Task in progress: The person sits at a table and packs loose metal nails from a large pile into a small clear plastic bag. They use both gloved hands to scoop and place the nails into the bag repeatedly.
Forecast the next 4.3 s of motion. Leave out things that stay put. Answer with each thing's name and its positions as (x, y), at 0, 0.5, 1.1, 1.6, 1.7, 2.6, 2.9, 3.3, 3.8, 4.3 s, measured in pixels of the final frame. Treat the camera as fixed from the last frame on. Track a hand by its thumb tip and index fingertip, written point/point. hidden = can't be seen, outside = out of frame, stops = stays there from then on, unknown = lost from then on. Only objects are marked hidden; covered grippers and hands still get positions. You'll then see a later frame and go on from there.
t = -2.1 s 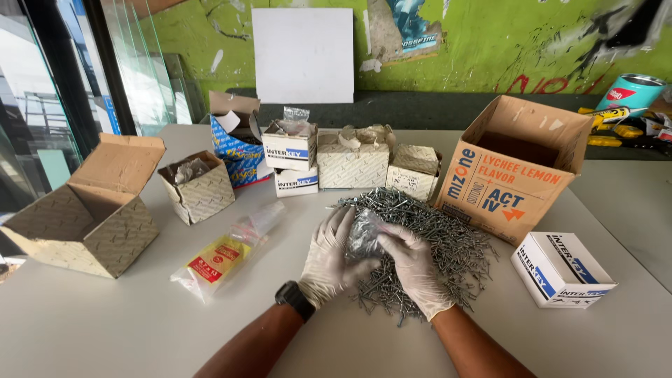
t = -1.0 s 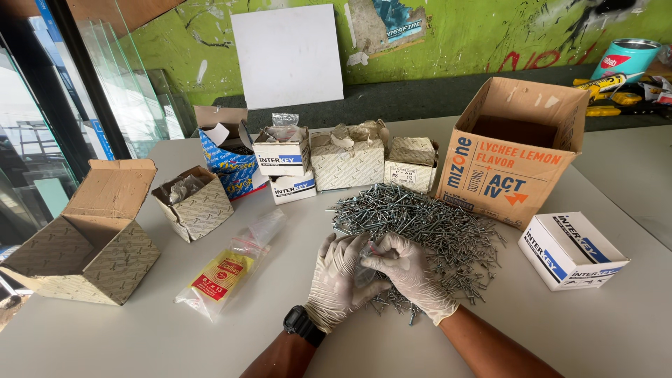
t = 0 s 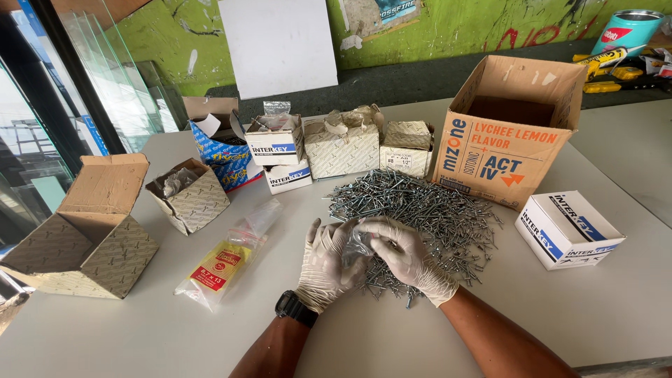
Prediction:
small clear plastic zip bag: (357, 247) (357, 236) (332, 229) (334, 232) (337, 236) (338, 240) (353, 250) (355, 250) (361, 259) (331, 233)
left hand: (364, 258)/(354, 219) (368, 262)/(354, 214) (349, 244)/(327, 209) (354, 244)/(330, 214) (359, 248)/(337, 216) (357, 254)/(340, 217) (361, 264)/(349, 225) (367, 263)/(352, 225) (378, 264)/(359, 230) (354, 239)/(336, 218)
right hand: (368, 236)/(357, 228) (360, 248)/(357, 243) (369, 242)/(364, 238) (361, 269)/(353, 263) (355, 270)/(348, 264) (371, 245)/(364, 235) (371, 232)/(370, 215) (366, 236)/(365, 215) (361, 231)/(359, 222) (383, 238)/(378, 230)

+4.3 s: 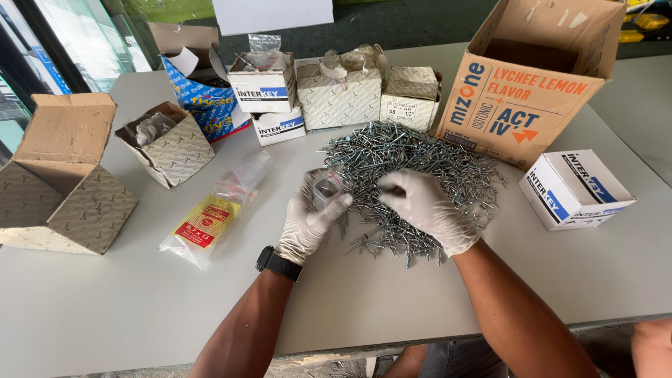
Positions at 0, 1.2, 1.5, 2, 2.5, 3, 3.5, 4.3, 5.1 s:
small clear plastic zip bag: (328, 189) (351, 203) (352, 204) (353, 206) stops
left hand: (353, 197)/(333, 173) (369, 214)/(354, 175) (367, 224)/(355, 180) (373, 223)/(358, 187) (371, 221)/(353, 184) (370, 219)/(353, 184) (372, 222)/(356, 186) (375, 225)/(362, 191) (372, 229)/(359, 189)
right hand: (383, 195)/(378, 187) (373, 194)/(372, 181) (369, 194)/(369, 180) (371, 193)/(370, 180) (370, 193)/(368, 180) (370, 195)/(367, 181) (371, 194)/(368, 176) (371, 193)/(370, 181) (371, 189)/(369, 181)

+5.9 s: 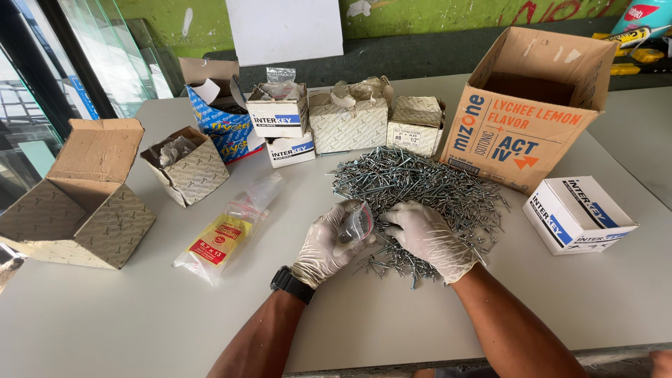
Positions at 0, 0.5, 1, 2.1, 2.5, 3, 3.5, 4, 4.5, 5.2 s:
small clear plastic zip bag: (357, 223) (353, 221) (354, 223) (362, 229) (363, 232) (363, 230) (364, 231) (363, 230) (358, 227) (334, 210)
left hand: (376, 240)/(361, 203) (375, 238)/(358, 202) (376, 240)/(357, 199) (378, 246)/(363, 211) (370, 253)/(364, 210) (373, 249)/(365, 209) (374, 251)/(367, 211) (372, 247)/(363, 216) (377, 244)/(359, 215) (358, 220)/(336, 198)
right hand: (384, 230)/(381, 220) (390, 206)/(390, 197) (380, 215)/(377, 202) (379, 214)/(378, 202) (377, 213)/(374, 204) (377, 212)/(378, 204) (375, 212)/(377, 205) (376, 215)/(374, 208) (371, 217)/(365, 212) (357, 242)/(361, 229)

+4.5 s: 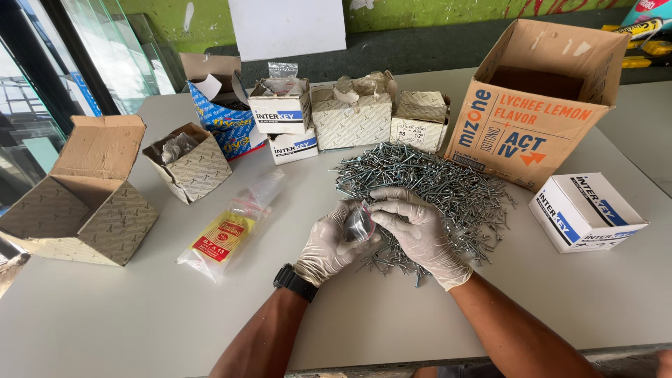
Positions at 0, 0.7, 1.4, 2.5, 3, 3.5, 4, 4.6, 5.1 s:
small clear plastic zip bag: (360, 224) (337, 206) (355, 217) (360, 223) (351, 214) (338, 207) (348, 212) (350, 213) (342, 209)
left hand: (380, 241)/(362, 212) (360, 216)/(338, 195) (376, 233)/(356, 203) (377, 239)/(361, 206) (375, 227)/(357, 201) (361, 217)/(340, 199) (372, 224)/(350, 201) (372, 225)/(352, 200) (363, 217)/(342, 198)
right hand: (374, 214)/(368, 209) (359, 239)/(363, 226) (395, 194)/(391, 190) (375, 212)/(377, 209) (393, 203)/(395, 199) (386, 220)/(383, 217) (397, 195)/(397, 184) (378, 206)/(376, 198) (379, 233)/(378, 229)

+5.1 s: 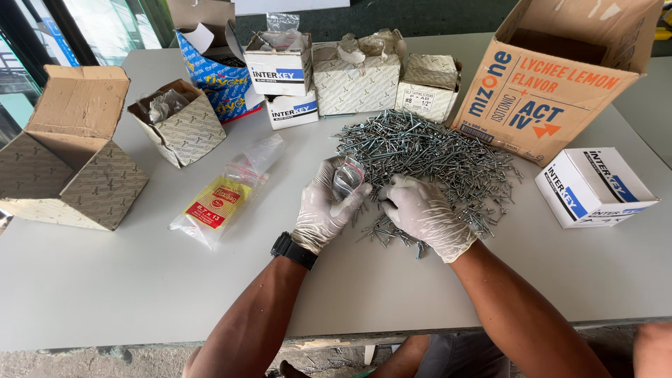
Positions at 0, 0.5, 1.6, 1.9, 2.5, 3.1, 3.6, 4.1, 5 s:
small clear plastic zip bag: (348, 177) (351, 178) (338, 170) (327, 168) (342, 175) (363, 190) stops
left hand: (370, 187)/(349, 166) (374, 191)/(352, 168) (361, 181)/(341, 161) (352, 169)/(331, 156) (366, 184)/(344, 164) (380, 205)/(364, 172) (378, 207)/(366, 172) (380, 207)/(367, 175) (385, 197)/(368, 172)
right hand: (383, 205)/(382, 201) (377, 207)/(381, 201) (354, 206)/(351, 203) (358, 214)/(355, 207) (372, 203)/(370, 196) (386, 176)/(384, 161) (385, 175)/(383, 163) (383, 182)/(383, 168) (393, 169)/(389, 154)

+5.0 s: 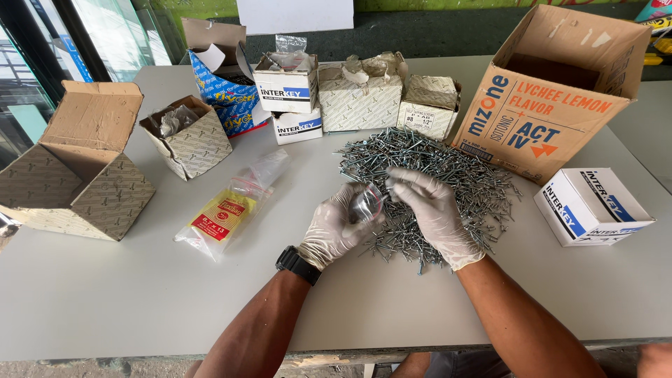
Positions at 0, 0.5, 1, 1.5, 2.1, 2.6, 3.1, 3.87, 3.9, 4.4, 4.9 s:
small clear plastic zip bag: (365, 204) (331, 185) (335, 190) (336, 193) (332, 184) (342, 188) (344, 188) (349, 189) (349, 189) (349, 191) (354, 187)
single metal nail: hidden (387, 178) (380, 154) (292, 29) hidden hidden hidden hidden hidden hidden hidden
left hand: (386, 212)/(370, 187) (360, 188)/(343, 174) (364, 191)/(346, 177) (354, 198)/(341, 181) (358, 184)/(342, 175) (365, 189)/(348, 180) (366, 193)/(350, 181) (370, 198)/(352, 182) (370, 198)/(352, 182) (373, 201)/(354, 185) (379, 199)/(364, 182)
right hand: (394, 185)/(390, 171) (404, 182)/(403, 161) (387, 157)/(386, 136) (296, 28)/(303, 9) (392, 164)/(388, 158) (426, 228)/(415, 217) (428, 212)/(424, 208) (432, 217)/(428, 209) (433, 216)/(429, 208) (434, 210)/(419, 200) (439, 203)/(426, 193)

